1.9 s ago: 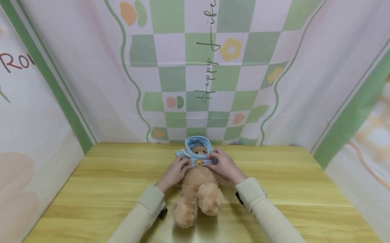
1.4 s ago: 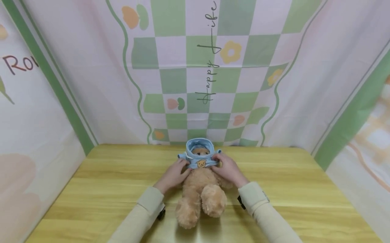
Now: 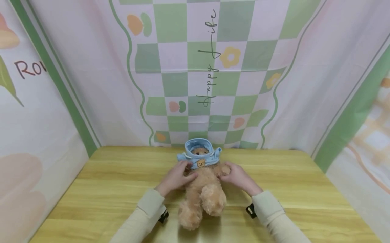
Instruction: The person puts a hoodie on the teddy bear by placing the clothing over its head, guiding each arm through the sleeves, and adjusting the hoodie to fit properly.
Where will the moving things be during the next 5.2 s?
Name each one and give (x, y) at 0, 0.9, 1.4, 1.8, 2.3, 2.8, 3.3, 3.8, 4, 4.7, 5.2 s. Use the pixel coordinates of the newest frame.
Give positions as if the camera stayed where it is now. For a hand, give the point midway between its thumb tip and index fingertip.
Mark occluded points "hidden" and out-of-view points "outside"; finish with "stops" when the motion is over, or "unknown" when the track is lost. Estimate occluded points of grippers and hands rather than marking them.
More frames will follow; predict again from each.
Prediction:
brown teddy bear: (204, 182) (211, 179) (223, 176) (224, 180) (214, 181) (208, 180) (208, 178) (203, 178) (205, 180) (210, 183) (209, 184)
light blue toy hoodie: (200, 156) (198, 150) (206, 143) (203, 148) (193, 145) (182, 150) (184, 152) (183, 153) (183, 154) (195, 147) (202, 148)
left hand: (204, 170) (212, 171) (222, 166) (214, 163) (209, 153) (207, 165) (204, 164) (209, 159) (213, 164) (216, 171) (211, 157)
right hand: (229, 172) (227, 161) (233, 152) (229, 157) (220, 161) (221, 170) (219, 168) (216, 164) (223, 158) (217, 151) (218, 159)

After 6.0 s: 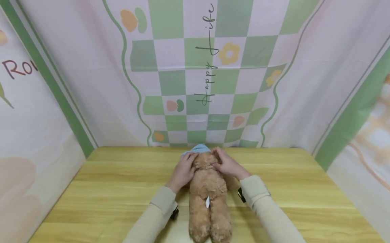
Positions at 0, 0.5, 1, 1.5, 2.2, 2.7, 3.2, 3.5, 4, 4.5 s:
light blue toy hoodie: (199, 149) (202, 151) (204, 153) (203, 152) (202, 155) (203, 157) stops
left hand: (206, 159) (207, 162) (208, 161) (218, 169) (216, 167) (215, 168) (214, 165) (210, 163) stops

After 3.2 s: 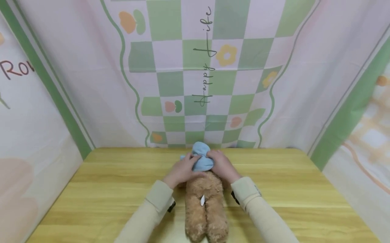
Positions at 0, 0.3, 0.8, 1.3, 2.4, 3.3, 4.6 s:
light blue toy hoodie: (202, 157) (202, 158) (202, 158) (204, 157) (204, 159) (205, 164) (206, 170)
left hand: (212, 165) (208, 164) (207, 162) (208, 162) (210, 164) (210, 174) (212, 173)

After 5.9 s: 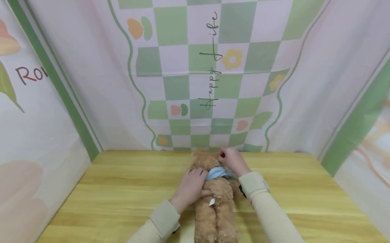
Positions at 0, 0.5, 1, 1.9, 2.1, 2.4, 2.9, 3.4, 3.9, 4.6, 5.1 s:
brown teddy bear: (215, 192) (214, 191) (212, 191) (210, 191) (210, 191) (211, 191) (214, 188) (214, 185) (213, 185) (213, 187) (209, 185)
light blue toy hoodie: (218, 173) (213, 167) (209, 168) (209, 169) (208, 168) (208, 168) (210, 163) (210, 160) (209, 164) (208, 168) (206, 168)
left hand: (218, 183) (219, 167) (214, 156) (208, 157) (207, 155) (209, 165) (219, 182) (218, 177) (217, 181) (215, 187) (211, 184)
right hand: (225, 157) (230, 161) (227, 167) (229, 172) (231, 170) (232, 174) (231, 166) (224, 168) (224, 179) (228, 183) (227, 181)

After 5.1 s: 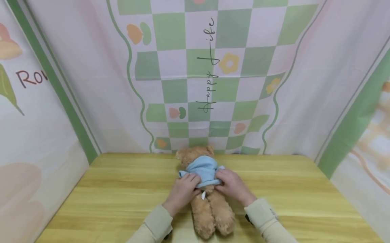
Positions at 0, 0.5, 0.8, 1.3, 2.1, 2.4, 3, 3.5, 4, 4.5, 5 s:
left hand: (209, 186) (202, 182) (202, 185) (206, 181) (210, 179) (208, 176) (211, 176) (213, 176) (197, 173) (208, 174) (202, 180)
right hand: (225, 183) (220, 182) (219, 183) (223, 177) (223, 179) (223, 178) (228, 180) (227, 177) (213, 176) (218, 176) (219, 176)

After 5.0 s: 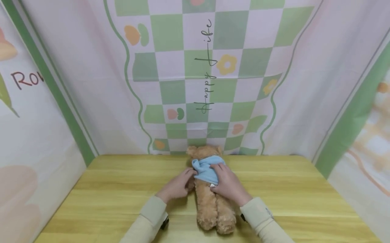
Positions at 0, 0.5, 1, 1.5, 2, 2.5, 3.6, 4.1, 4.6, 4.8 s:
brown teddy bear: (210, 186) (209, 187) (200, 186) (199, 185) (197, 181) stops
light blue toy hoodie: (208, 169) (207, 170) (204, 169) (199, 167) (199, 164) (200, 164) (200, 161) (198, 164) (200, 168) (199, 167)
left hand: (200, 180) (204, 182) (197, 178) (191, 181) (195, 173) (197, 175) (202, 178) (198, 181) stops
right hand: (218, 176) (217, 177) (217, 176) (215, 175) (216, 179) (215, 180) (216, 174) (218, 174) (218, 183) (219, 165)

